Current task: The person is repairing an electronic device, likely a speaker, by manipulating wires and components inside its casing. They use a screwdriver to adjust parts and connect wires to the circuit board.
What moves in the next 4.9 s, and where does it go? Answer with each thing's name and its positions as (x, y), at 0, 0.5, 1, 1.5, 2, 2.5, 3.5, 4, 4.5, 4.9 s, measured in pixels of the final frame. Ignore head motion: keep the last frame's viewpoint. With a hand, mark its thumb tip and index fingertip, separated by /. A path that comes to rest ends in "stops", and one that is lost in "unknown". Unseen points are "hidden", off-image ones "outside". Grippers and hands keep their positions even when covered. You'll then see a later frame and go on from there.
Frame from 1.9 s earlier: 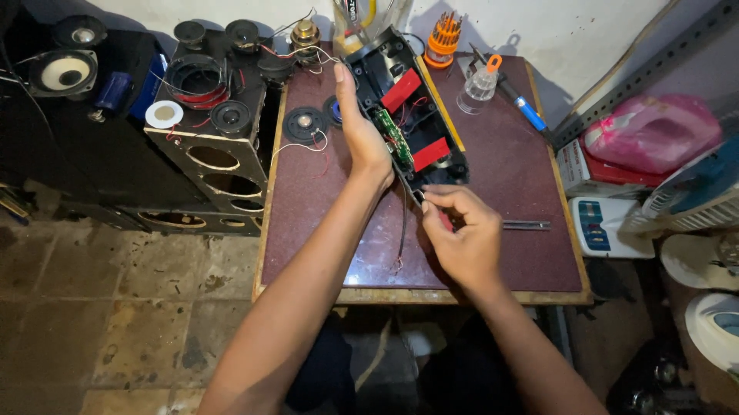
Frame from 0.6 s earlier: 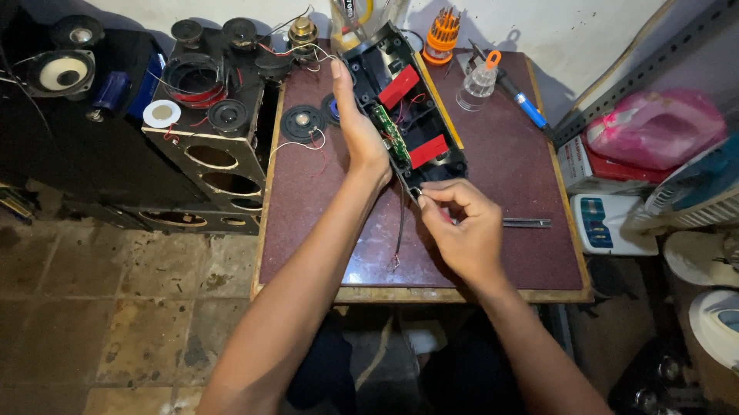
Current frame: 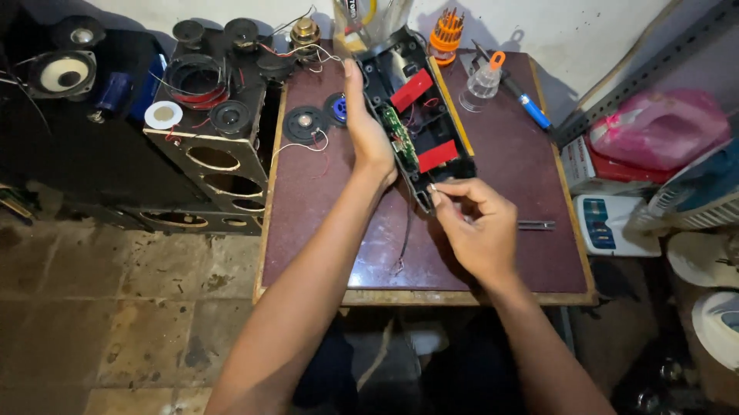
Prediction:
small red screwdriver: (461, 209) (457, 215) (455, 215) (455, 222) (461, 235) (452, 217) (457, 222) (459, 224) (458, 235) (458, 244)
right hand: (438, 194)/(435, 189) (435, 203)/(429, 194) (430, 205)/(422, 200) (434, 214)/(431, 206) (440, 218)/(437, 208) (427, 210)/(428, 206) (441, 213)/(428, 201) (443, 212)/(431, 196) (445, 214)/(432, 199) (445, 233)/(442, 219)

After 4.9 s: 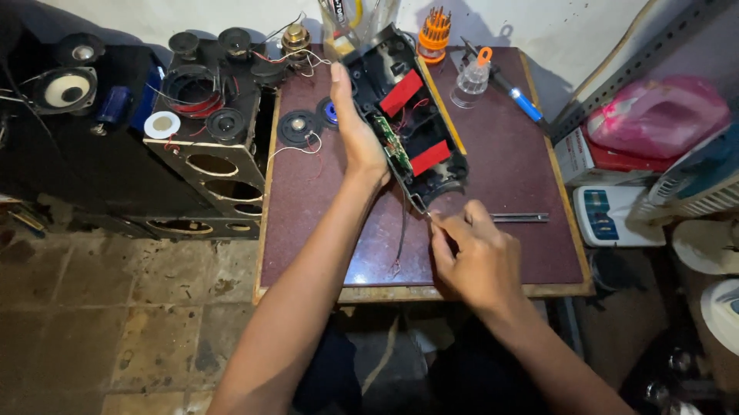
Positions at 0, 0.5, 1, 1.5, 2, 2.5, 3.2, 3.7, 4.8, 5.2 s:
small red screwdriver: (450, 239) (454, 236) (449, 237) (467, 231) (443, 227) (446, 241) (445, 238) (465, 232) (454, 237) (451, 229)
right hand: (437, 228)/(434, 214) (436, 223)/(433, 212) (435, 228)/(433, 217) (441, 222)/(434, 215) (423, 214)/(419, 204) (433, 228)/(434, 228) (430, 223)/(427, 219) (445, 219)/(445, 210) (430, 223)/(428, 219) (427, 219)/(428, 227)

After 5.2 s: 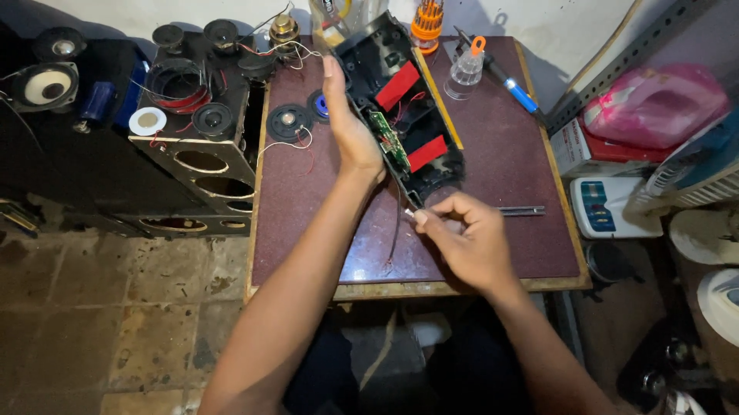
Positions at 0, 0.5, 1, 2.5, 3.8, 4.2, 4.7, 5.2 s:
black speaker casing with circuit board: (402, 113) (382, 110) (373, 107) (362, 98) (385, 175) (370, 191) (376, 178) (375, 160)
small red screwdriver: (445, 225) (495, 176) (478, 91) stops
slim metal utility knife: (508, 211) (508, 211) (508, 211) (508, 211) (508, 211) (503, 188) (502, 95) (481, 102)
left hand: (333, 79)/(324, 58) (307, 74)/(307, 59) (296, 52)/(294, 53) (278, 52)/(301, 77) (376, 236)/(323, 143) (367, 244)/(299, 175) (378, 234)/(305, 172) (377, 219)/(309, 155)
right hand: (420, 215)/(421, 224) (481, 175)/(482, 169) (457, 211)/(459, 206) (427, 118)/(423, 111) (479, 171)/(484, 148) (484, 201)/(490, 201) (469, 150)/(460, 137) (456, 137)/(452, 132)

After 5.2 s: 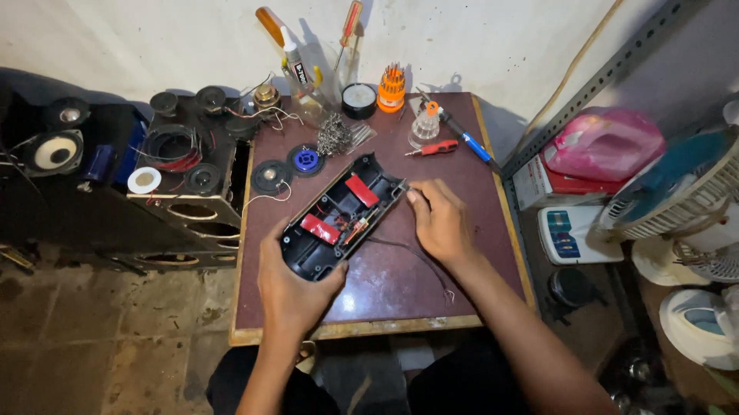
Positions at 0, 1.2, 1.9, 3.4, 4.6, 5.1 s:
slim metal utility knife: (410, 189) (408, 187) (407, 189) (401, 198) (393, 204) (389, 205)
right hand: (412, 192)/(409, 188) (412, 194)/(410, 191) (409, 195)/(407, 192) (402, 204)/(401, 201) (395, 211)/(395, 207) (390, 213)/(391, 213)

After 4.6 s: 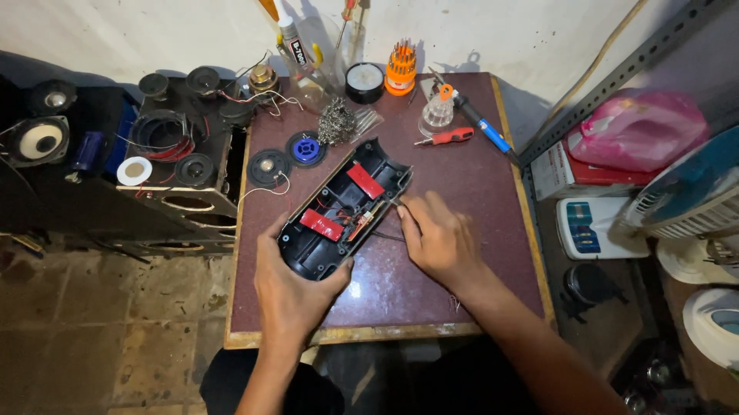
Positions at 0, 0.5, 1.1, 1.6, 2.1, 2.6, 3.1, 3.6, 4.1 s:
slim metal utility knife: (398, 204) (395, 204) (383, 223) (381, 223) (374, 232) (373, 242) (431, 171) (423, 170) (421, 167)
right hand: (401, 211)/(401, 206) (396, 213)/(397, 213) (387, 225)/(389, 226) (383, 228)/(389, 230) (376, 238)/(379, 236) (376, 246)/(370, 242) (425, 169)/(427, 168) (422, 173)/(425, 176) (421, 172)/(426, 174)

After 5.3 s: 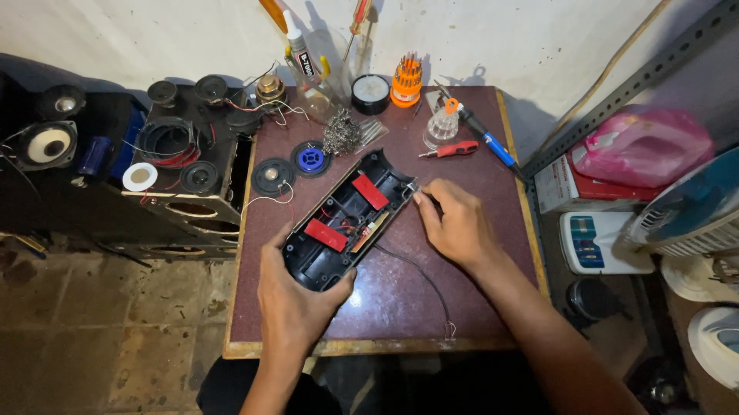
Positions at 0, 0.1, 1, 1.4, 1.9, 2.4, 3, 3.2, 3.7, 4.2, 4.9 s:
slim metal utility knife: (419, 193) (419, 192) (416, 195) (417, 193) (418, 194) (417, 193) (426, 186) (416, 194) (409, 205) (420, 190) (463, 207)
right hand: (419, 198)/(425, 202) (417, 200)/(424, 203) (415, 202)/(426, 208) (416, 200)/(425, 206) (418, 200)/(424, 201) (417, 200)/(423, 202) (427, 193)/(432, 191) (416, 202)/(425, 206) (407, 212)/(420, 217) (421, 198)/(425, 197) (432, 194)/(427, 189)

